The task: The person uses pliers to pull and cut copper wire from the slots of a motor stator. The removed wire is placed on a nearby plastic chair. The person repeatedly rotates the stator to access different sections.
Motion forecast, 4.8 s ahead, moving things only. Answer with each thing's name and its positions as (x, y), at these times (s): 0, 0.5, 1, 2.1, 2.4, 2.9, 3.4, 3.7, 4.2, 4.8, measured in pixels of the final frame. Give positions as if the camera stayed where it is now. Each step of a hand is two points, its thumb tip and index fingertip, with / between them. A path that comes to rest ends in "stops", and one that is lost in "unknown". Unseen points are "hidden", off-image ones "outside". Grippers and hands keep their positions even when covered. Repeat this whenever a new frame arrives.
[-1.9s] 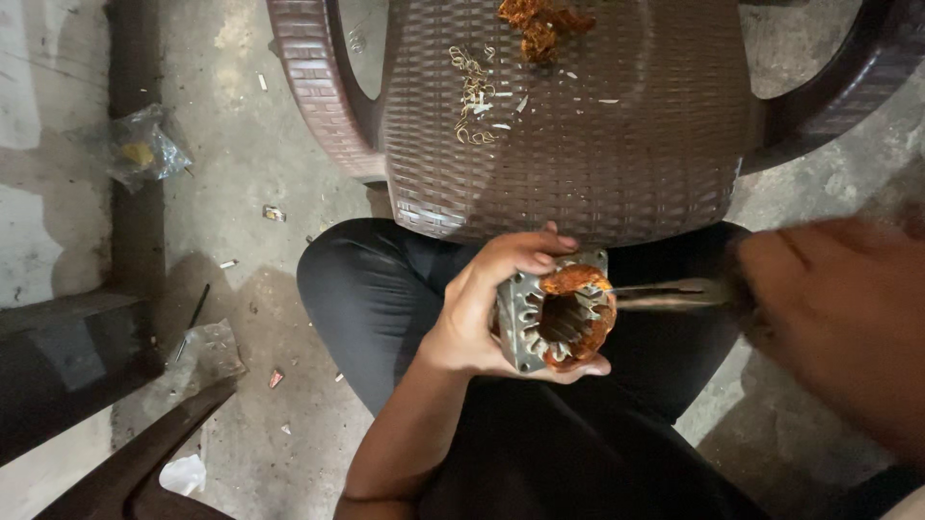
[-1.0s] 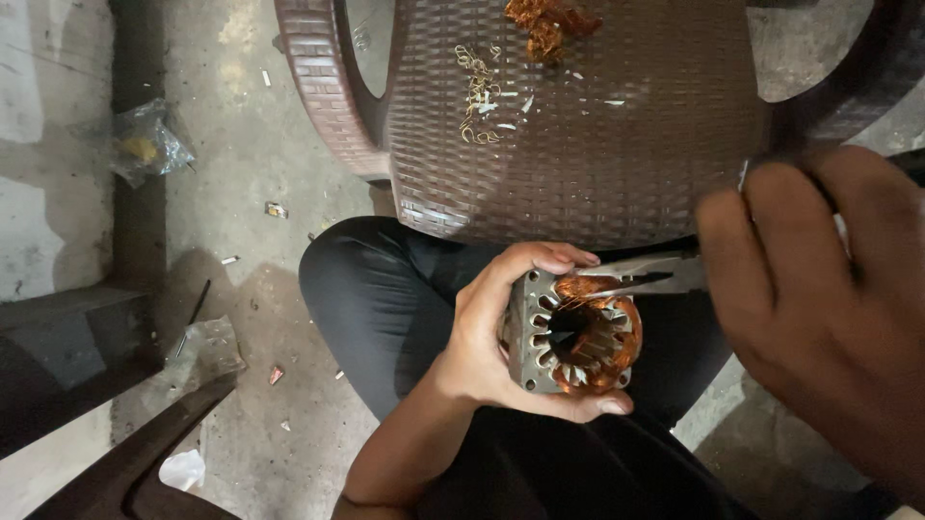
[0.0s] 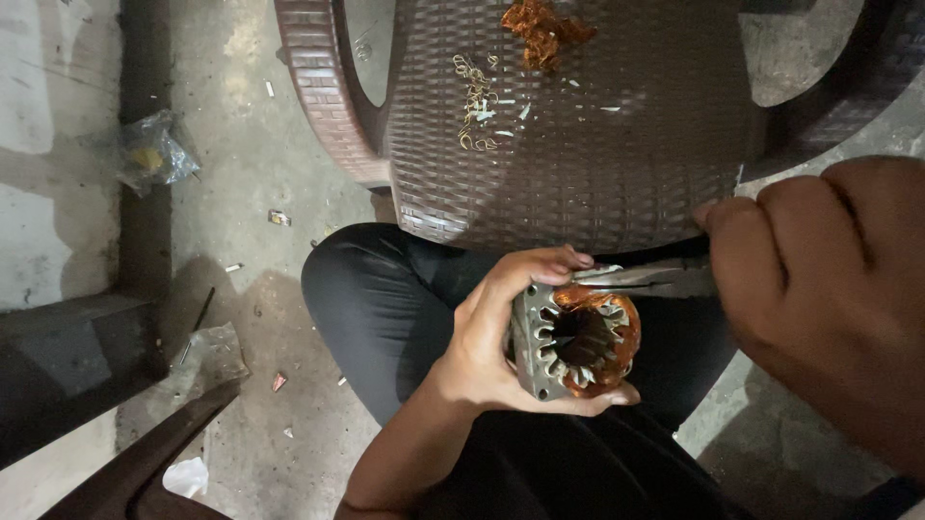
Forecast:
square metal motor stator with copper windings: (574, 338) (578, 349) (577, 358) (569, 338) (569, 343) (554, 323) (532, 316) (546, 316) (558, 331) (568, 326)
needle-nose pliers: (679, 277) (685, 284) (681, 285) (662, 303) (678, 301) (694, 345) (587, 388) (555, 400) (549, 320) (565, 299)
left hand: (612, 409)/(562, 271) (618, 411)/(580, 292) (616, 426)/(568, 292) (607, 400)/(564, 286) (605, 409)/(563, 291) (598, 390)/(527, 274) (579, 386)/(497, 265) (587, 390)/(509, 262) (598, 405)/(525, 274) (609, 397)/(533, 275)
right hand: (724, 227)/(766, 226) (778, 216)/(790, 251) (763, 243)/(749, 243) (757, 271)/(787, 308) (731, 257)/(741, 212) (716, 381)/(734, 353) (575, 357)/(564, 362) (551, 415)/(541, 396) (528, 345)/(524, 304) (560, 325)/(550, 280)

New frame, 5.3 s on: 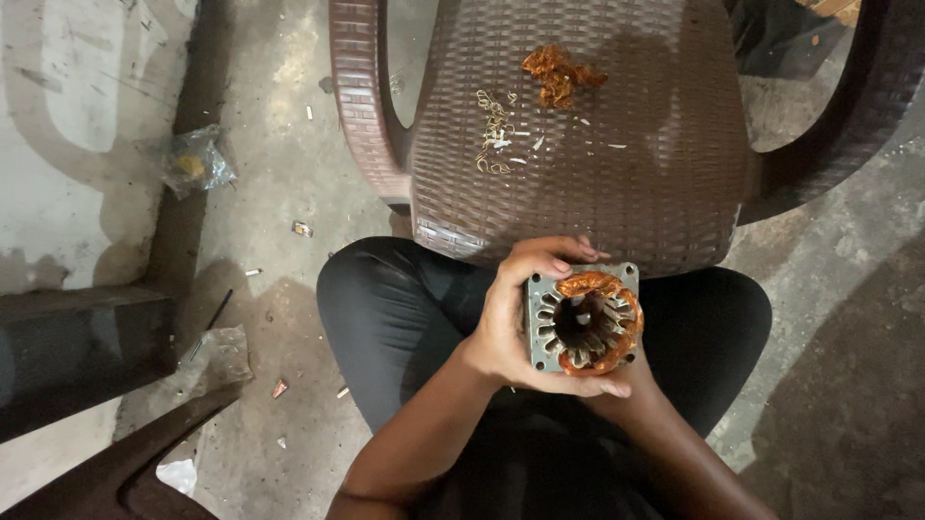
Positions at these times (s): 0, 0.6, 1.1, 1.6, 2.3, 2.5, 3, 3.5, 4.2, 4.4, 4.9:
square metal motor stator with copper windings: (584, 319) (577, 323) (563, 309) (568, 302) (576, 310) (572, 309) (568, 323) (563, 329) (554, 318) (559, 317) (565, 305)
needle-nose pliers: (582, 316) (580, 319) (567, 305) (571, 292) (581, 300) (579, 298) (580, 312) (580, 329) (575, 325) (571, 316) (565, 312)
left hand: (608, 392)/(559, 271) (603, 391)/(553, 273) (596, 385)/(539, 258) (606, 370)/(540, 252) (603, 375)/(552, 261) (604, 370)/(556, 257) (604, 381)/(561, 267) (588, 389)/(568, 269) (571, 383)/(557, 262) (583, 378)/(547, 260) (610, 365)/(538, 258)
right hand: (569, 326)/(564, 286) (541, 312)/(548, 260) (562, 311)/(556, 266) (610, 266)/(564, 241) (582, 283)/(562, 259) (570, 295)/(556, 270) (577, 292)/(553, 280) (564, 290)/(541, 293) (534, 327)/(529, 302) (576, 288)/(547, 251) (577, 287)/(544, 265)

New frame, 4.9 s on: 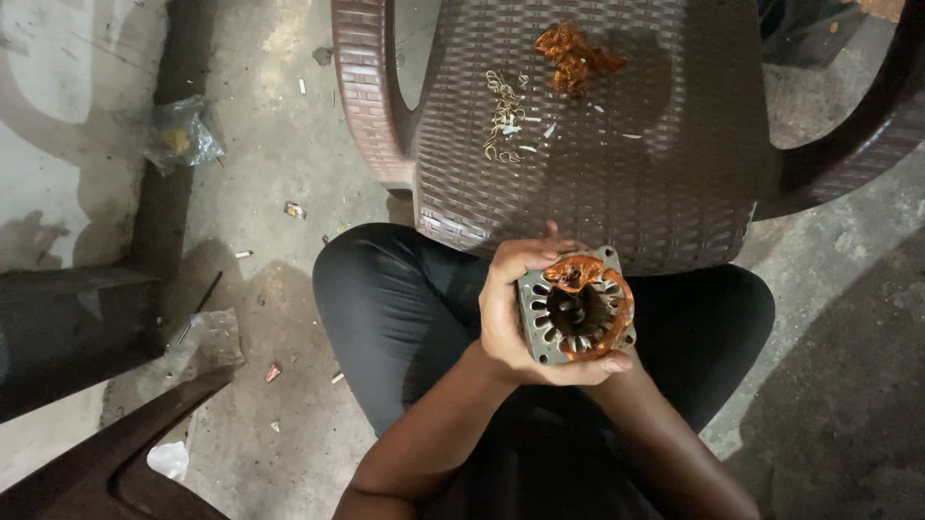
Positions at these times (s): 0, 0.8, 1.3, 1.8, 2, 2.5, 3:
square metal motor stator with copper windings: (577, 308) (591, 317) (586, 331) (581, 337) (571, 346) (578, 349) (578, 301)
left hand: (620, 370)/(550, 258) (631, 378)/(572, 262) (600, 410)/(574, 271) (582, 418)/(575, 279) (546, 414)/(572, 283) (562, 434)/(582, 283) (617, 393)/(539, 257)
right hand: (582, 283)/(548, 258) (611, 280)/(580, 267) (594, 272)/(568, 276) (573, 288)/(559, 294) (571, 292)/(563, 296) (567, 284)/(557, 272) (571, 257)/(574, 232)

